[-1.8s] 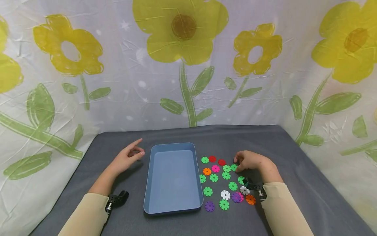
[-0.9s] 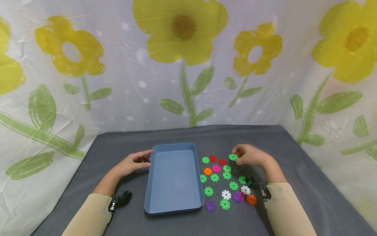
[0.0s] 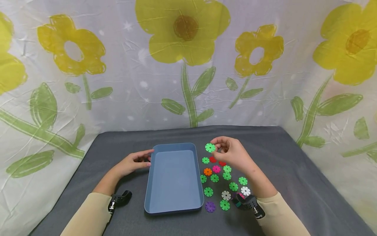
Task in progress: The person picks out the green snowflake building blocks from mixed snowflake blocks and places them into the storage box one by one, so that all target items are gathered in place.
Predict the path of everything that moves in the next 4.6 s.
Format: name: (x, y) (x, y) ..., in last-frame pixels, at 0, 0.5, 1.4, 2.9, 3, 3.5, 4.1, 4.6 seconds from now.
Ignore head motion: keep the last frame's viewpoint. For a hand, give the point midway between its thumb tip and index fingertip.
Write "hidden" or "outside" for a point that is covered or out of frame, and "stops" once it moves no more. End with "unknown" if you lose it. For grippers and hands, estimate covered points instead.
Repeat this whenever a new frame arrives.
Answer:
green snowflake block: (210, 147) (186, 163) (164, 200) (155, 208) stops
right hand: (207, 150) (184, 164) (161, 200) (174, 168) (180, 160) (197, 149) (201, 160) (199, 155)

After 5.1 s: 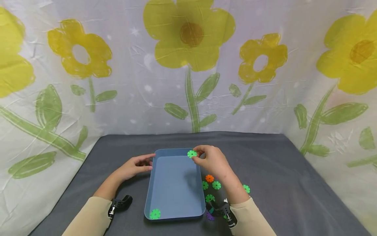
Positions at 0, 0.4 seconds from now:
green snowflake block: (192, 154) (170, 169)
right hand: (188, 155) (166, 169)

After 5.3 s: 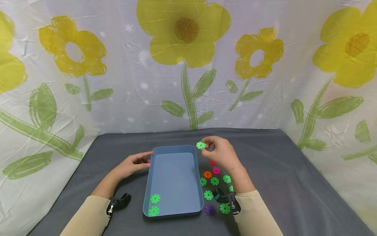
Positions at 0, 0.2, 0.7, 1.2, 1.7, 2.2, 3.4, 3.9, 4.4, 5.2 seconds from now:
green snowflake block: (201, 145) (188, 150) (169, 165) (163, 182) (159, 188) stops
green snowflake block: (203, 182) (203, 182) (203, 182) (203, 182) (203, 182) (203, 182) (203, 182) (203, 182) (201, 180) (199, 165)
right hand: (197, 147) (185, 151) (166, 165) (160, 180) (157, 184) (159, 181) (186, 160) (198, 173) (199, 180) (196, 166)

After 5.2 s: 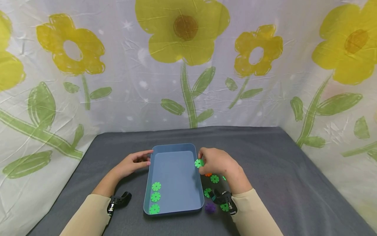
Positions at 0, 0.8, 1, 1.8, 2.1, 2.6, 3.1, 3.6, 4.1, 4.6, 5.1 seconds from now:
green snowflake block: (199, 163) (175, 180) (173, 180) (163, 176) (159, 178) stops
green snowflake block: (215, 179) (215, 179) (215, 179) (215, 179) (215, 179) (215, 179) (215, 179) (214, 179) (212, 172) (207, 161) (193, 153)
right hand: (196, 164) (173, 179) (171, 179) (165, 179) (164, 179) (167, 171) (190, 159) (212, 174) (209, 171) (204, 162) (188, 154)

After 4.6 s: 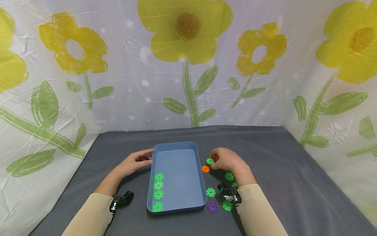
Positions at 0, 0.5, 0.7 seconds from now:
green snowflake block: (210, 161) (195, 153) (189, 155)
right hand: (206, 162) (190, 154) (184, 156)

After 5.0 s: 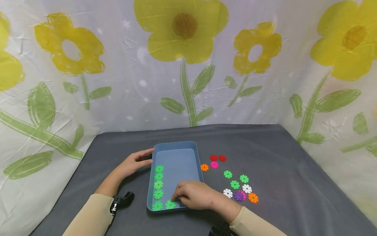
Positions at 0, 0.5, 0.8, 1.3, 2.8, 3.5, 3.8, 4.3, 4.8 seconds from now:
green snowflake block: (228, 174) (228, 174) (228, 174) (227, 174) (208, 176) (184, 183) (176, 190) (170, 192) (170, 192)
right hand: (171, 196) (188, 173) (206, 166) (221, 175) (206, 176) (183, 181) (174, 187) (183, 172) (231, 179)

